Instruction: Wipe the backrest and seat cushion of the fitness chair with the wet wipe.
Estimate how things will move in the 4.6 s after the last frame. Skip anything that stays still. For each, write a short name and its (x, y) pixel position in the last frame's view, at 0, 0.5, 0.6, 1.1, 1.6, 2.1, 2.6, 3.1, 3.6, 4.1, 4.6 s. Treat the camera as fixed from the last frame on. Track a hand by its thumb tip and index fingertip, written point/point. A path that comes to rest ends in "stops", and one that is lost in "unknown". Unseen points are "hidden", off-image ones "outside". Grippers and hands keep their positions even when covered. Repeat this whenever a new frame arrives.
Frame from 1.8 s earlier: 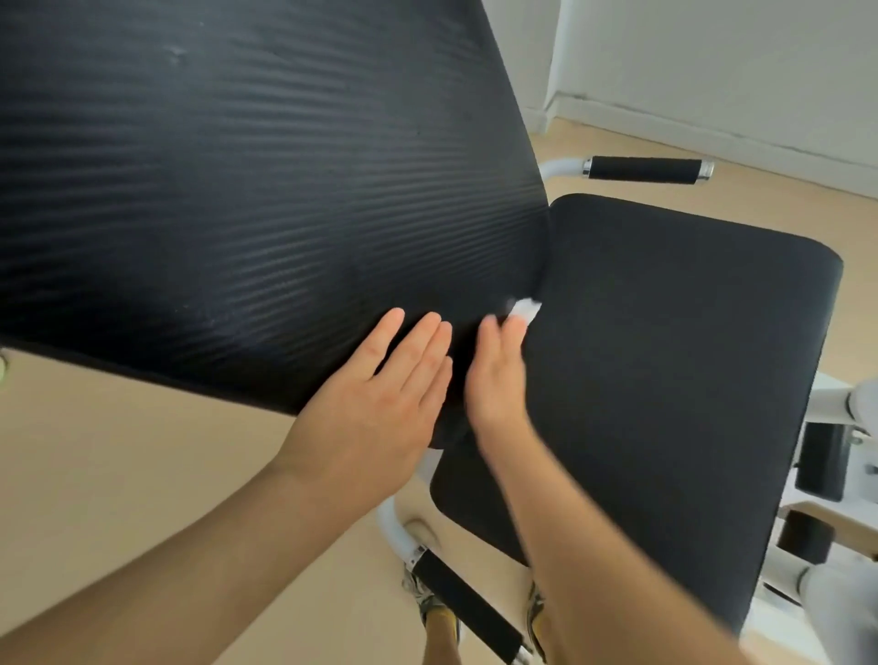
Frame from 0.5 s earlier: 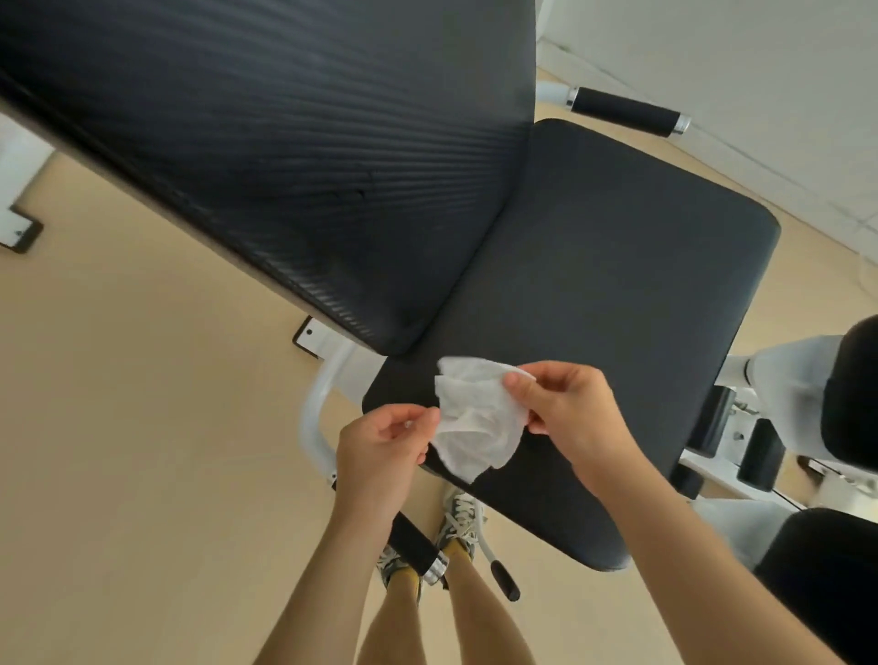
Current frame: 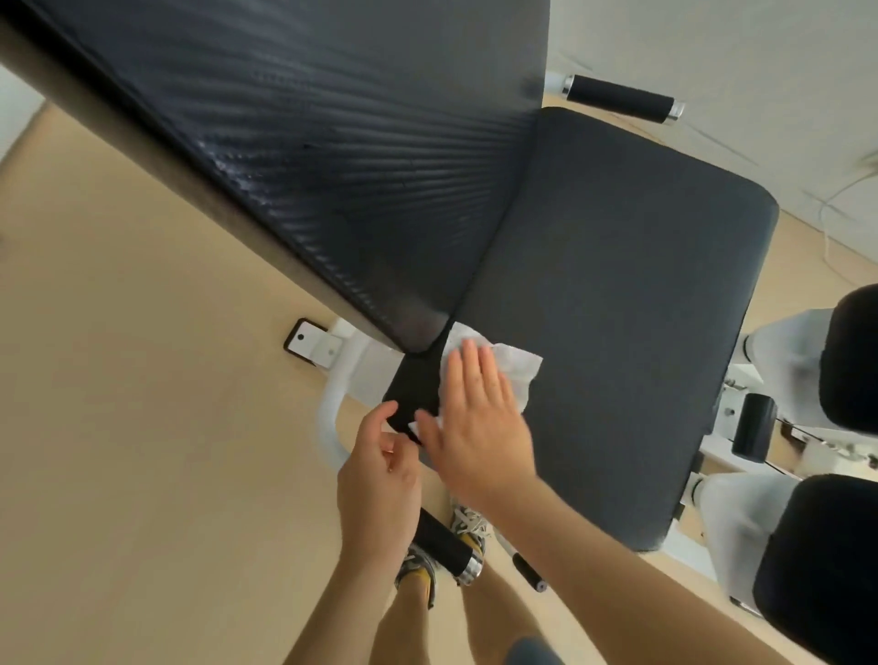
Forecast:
white wet wipe: (491, 370) (653, 263) (616, 256) (569, 226) (614, 203) (566, 129) (571, 223) (630, 181) (722, 176) (712, 260) (637, 384)
left hand: (401, 431)/(402, 402) (440, 440)/(448, 402) (444, 437)/(450, 397) (503, 425)/(494, 369) (552, 344)/(533, 299) (545, 348)/(529, 304) (525, 340)/(533, 321) (552, 293)/(556, 252) (596, 249)/(591, 220) (592, 245)/(596, 215) (595, 245)/(600, 218)
right hand: (422, 404)/(460, 349) (571, 293)/(611, 253) (543, 290)/(584, 247) (522, 267)/(543, 214) (570, 231)/(572, 201) (520, 171)/(529, 129) (527, 280)/(536, 234) (583, 208)/(604, 166) (677, 178)/(720, 151) (650, 293)/(677, 252) (610, 444)/(618, 374)

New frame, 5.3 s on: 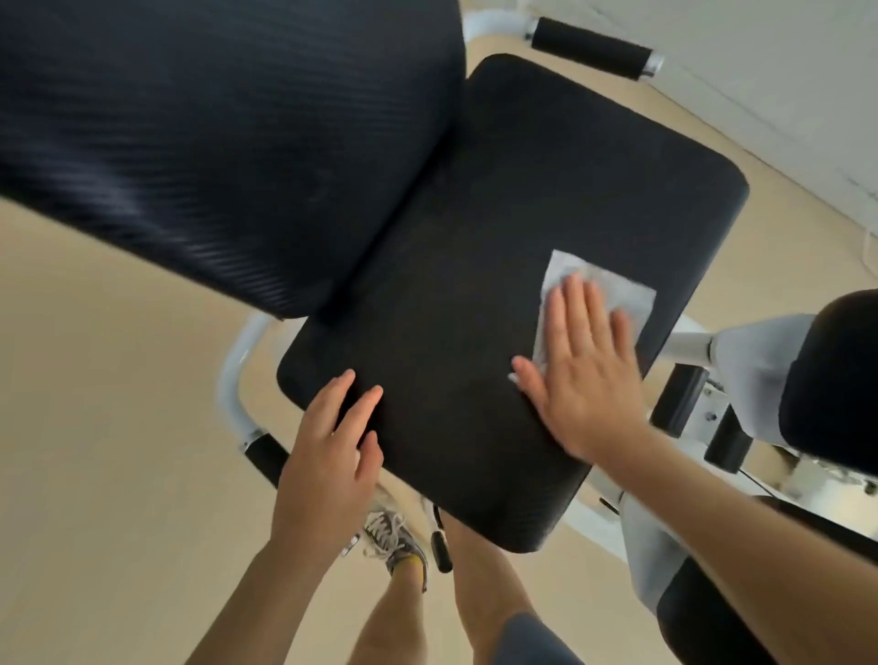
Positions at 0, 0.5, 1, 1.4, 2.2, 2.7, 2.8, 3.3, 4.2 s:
white wet wipe: (593, 302) (293, 336) (361, 335) (386, 272) (602, 283) (641, 303) (583, 400) (504, 438) (478, 422)
left hand: (370, 435)/(375, 393) (275, 443)/(275, 395) (327, 419)/(329, 376) (363, 389)/(375, 367) (481, 269)/(477, 221) (481, 266)/(479, 217) (478, 270)/(478, 219) (480, 292)/(500, 243) (430, 403)/(426, 364)
right hand: (523, 359)/(559, 297) (278, 412)/(260, 347) (343, 410)/(339, 349) (369, 328)/(357, 272) (532, 326)/(572, 270) (586, 320)/(650, 304) (529, 410)/(591, 394) (428, 449)/(495, 419) (529, 490)/(584, 468)

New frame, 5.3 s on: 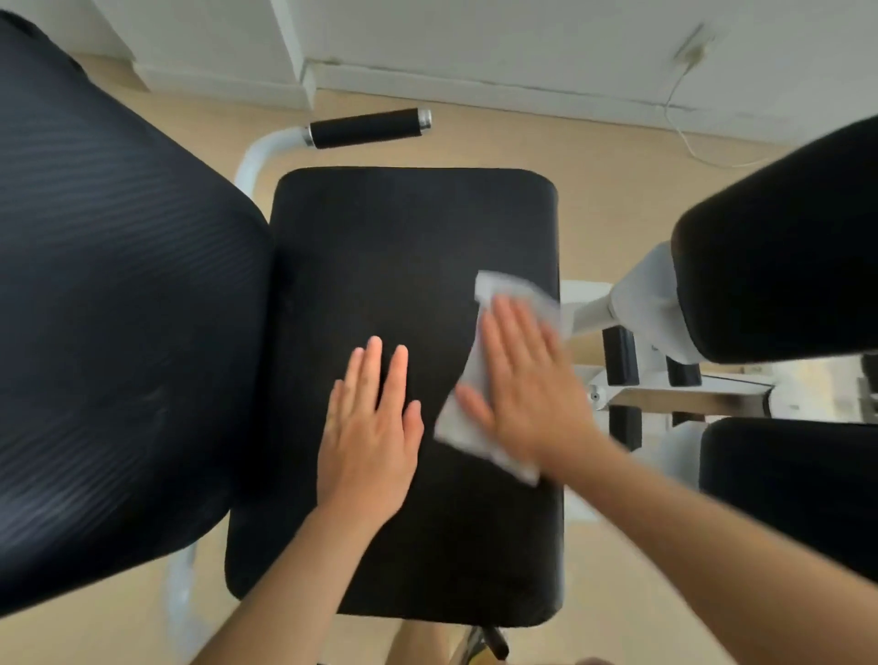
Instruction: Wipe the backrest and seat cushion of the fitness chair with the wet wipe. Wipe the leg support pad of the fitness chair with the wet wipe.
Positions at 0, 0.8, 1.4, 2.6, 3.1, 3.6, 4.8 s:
white wet wipe: (499, 370) (335, 294) (395, 477) outside outside outside (865, 447)
black oval leg pad: (798, 480) (798, 480) (798, 480) (798, 480) (798, 480) outside outside
left hand: (413, 403)/(395, 348) (419, 420)/(362, 368) (393, 559)/(345, 510) outside outside outside (868, 424)/(758, 390)
right hand: (463, 374)/(493, 308) (331, 346)/(309, 291) (385, 579)/(374, 502) outside outside outside outside

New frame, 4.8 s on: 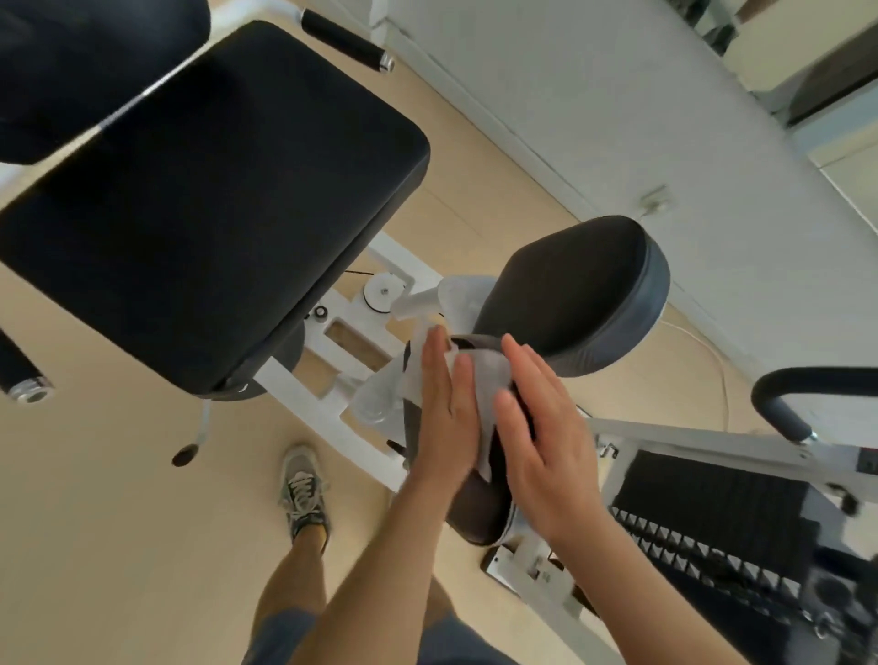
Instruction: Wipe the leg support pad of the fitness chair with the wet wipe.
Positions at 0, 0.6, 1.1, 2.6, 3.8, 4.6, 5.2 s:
white wet wipe: (466, 384) (450, 395) (469, 433) (355, 542) (480, 512) (509, 443) (550, 429)
black oval leg pad: (473, 459) (472, 446) (455, 472) (451, 515) (446, 500) (465, 486) (465, 520)
left hand: (465, 355)/(438, 325) (471, 369)/(473, 368) (511, 431)/(486, 376) (375, 485)/(371, 464) (505, 536)/(447, 466) (498, 517)/(497, 452) (494, 508)/(516, 465)
right hand: (501, 388)/(506, 332) (483, 405)/(496, 351) (523, 399)/(504, 364) (421, 471)/(412, 465) (499, 469)/(485, 471) (535, 399)/(509, 421) (594, 414)/(551, 434)

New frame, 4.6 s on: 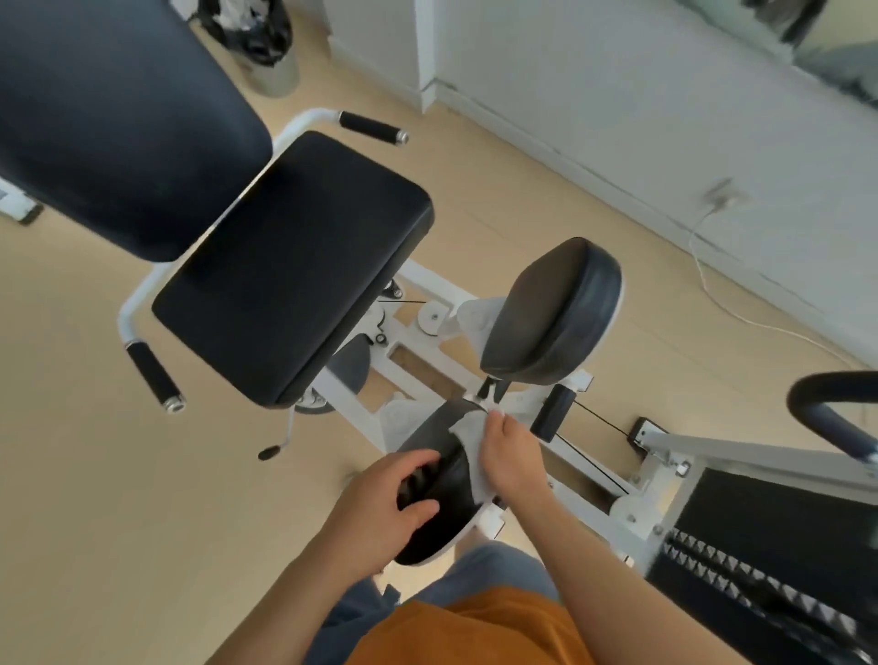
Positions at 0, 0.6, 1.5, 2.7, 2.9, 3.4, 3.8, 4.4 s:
white wet wipe: (476, 446) (505, 434) (595, 234) (621, 297) (613, 302) (614, 243) (583, 238) (544, 287)
black oval leg pad: (442, 480) (427, 504) (481, 412) stops
black oval leg pad: (553, 313) (553, 313) (557, 290) (638, 248) (638, 248) (592, 283) (584, 279) (558, 307)
left hand: (437, 499)/(443, 449) (431, 491)/(455, 459) (572, 252)/(594, 228) (602, 254)/(624, 249) (608, 253)/(628, 244) (605, 228)/(620, 240) (591, 261)/(592, 245) (552, 258)/(551, 274)
right hand: (494, 409)/(483, 428) (543, 424)/(507, 439) (567, 265)/(595, 238) (638, 277)/(634, 283) (634, 282)/(628, 289) (601, 276)/(624, 252) (616, 290)/(628, 269) (613, 295)/(623, 270)

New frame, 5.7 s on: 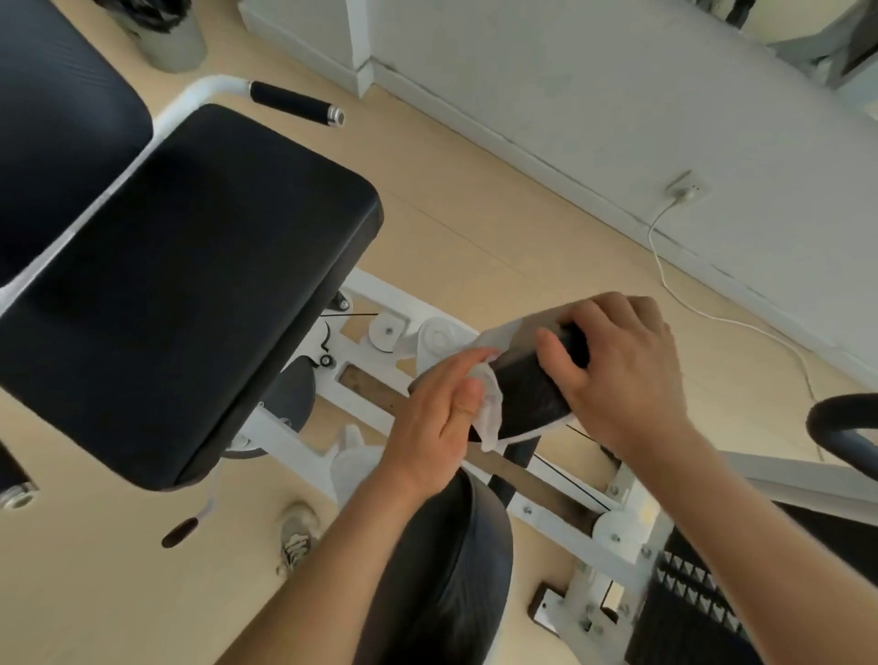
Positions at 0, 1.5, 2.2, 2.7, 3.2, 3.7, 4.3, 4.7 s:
white wet wipe: (486, 403) (595, 316) (401, 593) (339, 646) (376, 573) (352, 592) (362, 565) hidden
black oval leg pad: (446, 576) (446, 576) (380, 582) (408, 576) (410, 636) (374, 647) stops
black oval leg pad: (521, 377) (563, 363) (550, 331) (550, 331) (550, 331) hidden hidden hidden
left hand: (477, 372)/(505, 349) (605, 331)/(614, 308) outside/(458, 578) outside/(371, 632) (364, 611)/(390, 547) (348, 604)/(368, 579) (371, 589)/(380, 564) (353, 565)/(388, 571)
right hand: (543, 330)/(562, 333) (621, 301)/(618, 265) (469, 593)/(498, 527) (491, 585)/(508, 535) outside/(475, 658) (386, 593)/(418, 621) (385, 569)/(391, 580) (378, 568)/(383, 558)

